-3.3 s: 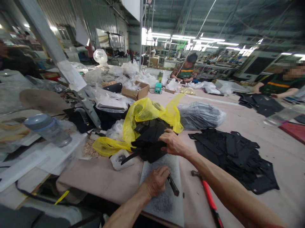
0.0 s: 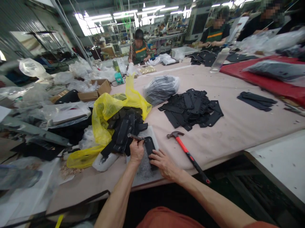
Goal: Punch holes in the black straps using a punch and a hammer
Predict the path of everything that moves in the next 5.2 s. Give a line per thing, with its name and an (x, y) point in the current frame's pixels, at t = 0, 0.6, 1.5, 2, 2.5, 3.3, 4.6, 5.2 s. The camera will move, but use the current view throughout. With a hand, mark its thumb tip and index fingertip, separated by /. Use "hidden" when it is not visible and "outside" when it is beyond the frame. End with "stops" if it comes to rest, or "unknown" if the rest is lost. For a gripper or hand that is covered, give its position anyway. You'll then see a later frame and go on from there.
metal hole punch: (136, 137) (139, 137) (147, 137) (146, 137) (146, 137) (150, 137) (145, 138) (139, 137)
red-handled claw hammer: (186, 153) (186, 153) (186, 153) (186, 153) (188, 154) hidden (177, 142) (177, 142)
left hand: (142, 140)/(143, 139) (146, 139)/(147, 139) (148, 140)/(149, 138) (148, 140)/(150, 138) (148, 141)/(149, 138) (149, 141)/(150, 139) (148, 140)/(150, 138) (145, 139)/(147, 139)
right hand: (159, 167)/(149, 164) (155, 167)/(148, 165) (156, 167)/(149, 164) (169, 159)/(166, 147) (184, 155)/(186, 154) unknown

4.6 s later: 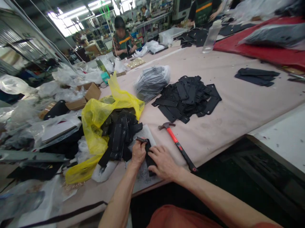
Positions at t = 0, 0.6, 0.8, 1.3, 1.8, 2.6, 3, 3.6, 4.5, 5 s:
metal hole punch: (141, 140) (134, 141) (133, 141) (133, 140) (136, 139) (134, 139) stops
black strap: (150, 157) (150, 156) (149, 156) (150, 158) (150, 158) (150, 158) (150, 158) (150, 158) (142, 136) (143, 136)
right hand: (151, 165)/(149, 151) (150, 170)/(147, 155) (150, 169)/(147, 156) (147, 144)/(148, 143) (150, 127)/(149, 130) (224, 179)/(233, 187) unknown

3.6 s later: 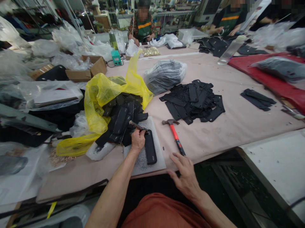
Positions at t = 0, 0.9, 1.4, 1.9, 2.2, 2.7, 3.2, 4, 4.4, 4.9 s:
metal hole punch: (138, 127) (137, 126) (139, 128) (141, 129) (142, 131) (146, 130) stops
red-handled claw hammer: (177, 139) (177, 139) (177, 139) (177, 139) (177, 139) (177, 139) (177, 139) outside (218, 88) (186, 129)
black strap: (150, 148) (146, 125) stops
left hand: (144, 131)/(145, 129) (144, 130)/(145, 129) (146, 131)/(148, 130) (148, 132)/(149, 131) (148, 132)/(149, 131) (148, 133)/(151, 130) (149, 133)/(151, 130) (148, 133)/(150, 133) stops
right hand: (171, 170)/(171, 159) (151, 139)/(149, 129) (152, 138)/(152, 131) (152, 138)/(153, 132) (152, 138)/(153, 131) (153, 138)/(153, 132) (175, 141)/(176, 136) (303, 81)/(266, 95) (213, 119)/(213, 125) (189, 134)/(191, 142)

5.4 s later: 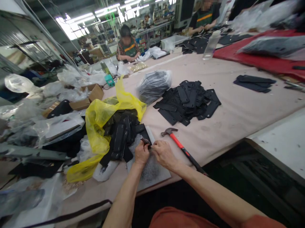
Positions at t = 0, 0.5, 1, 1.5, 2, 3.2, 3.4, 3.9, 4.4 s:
metal hole punch: (145, 141) (134, 137) (131, 140) (133, 141) (132, 139) stops
black strap: (145, 136) (145, 137) (144, 136) (155, 131) hidden hidden hidden hidden hidden
black strap: hidden hidden hidden hidden (135, 131) (152, 141) (156, 143) (162, 135) (153, 149)
left hand: (146, 144)/(148, 142) (141, 140)/(143, 139) (139, 141)/(139, 141) stops
right hand: (154, 150)/(151, 148) (154, 149)/(150, 148) (145, 147)/(148, 137) (162, 131)/(161, 133) (144, 125)/(145, 123) (166, 142)/(166, 143) (168, 147)/(168, 147) (172, 123)/(169, 124) (148, 136)/(148, 131)

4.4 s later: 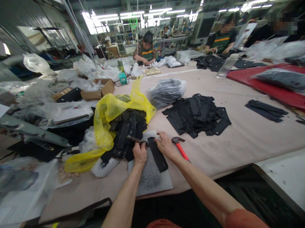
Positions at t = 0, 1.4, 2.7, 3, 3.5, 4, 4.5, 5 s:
metal hole punch: (137, 140) (145, 138) (151, 138) (153, 138) (153, 139) (153, 139) (151, 138) (141, 135)
red-handled claw hammer: (184, 154) (184, 154) (189, 161) (189, 164) (179, 142) (181, 143) (187, 152) (187, 152)
black strap: (158, 154) (156, 156) (157, 160) (157, 160) (157, 160) (157, 160) (157, 160) (156, 158)
left hand: (144, 143)/(144, 142) (151, 141)/(153, 141) (152, 143)/(154, 139) (153, 143)/(154, 141) (153, 143)/(154, 142) (153, 143)/(154, 142) (152, 143)/(154, 142) (149, 139)/(149, 139)
right hand: (155, 140)/(155, 135) (158, 166)/(158, 153) (186, 161)/(187, 161) (182, 158)/(183, 162) (182, 142)/(187, 148) (181, 146)/(185, 150) (169, 157)/(169, 146) (155, 176)/(155, 156)

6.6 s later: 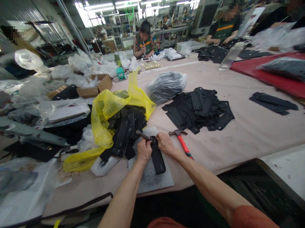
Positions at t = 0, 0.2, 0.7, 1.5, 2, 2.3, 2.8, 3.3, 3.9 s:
metal hole punch: (144, 136) (145, 136) (145, 137) (144, 136) (140, 139) (143, 138) (144, 138) (145, 138) (151, 138)
black strap: (158, 157) (158, 157) (158, 157) (158, 157) (153, 142) (150, 133) (152, 133) stops
right hand: (159, 137)/(157, 140) (164, 135)/(163, 138) (211, 158)/(210, 157) (195, 180)/(189, 174) (157, 157)/(155, 146) (154, 147)/(154, 136) (158, 146)/(156, 139) (159, 146)/(157, 139) (163, 144)/(160, 138)

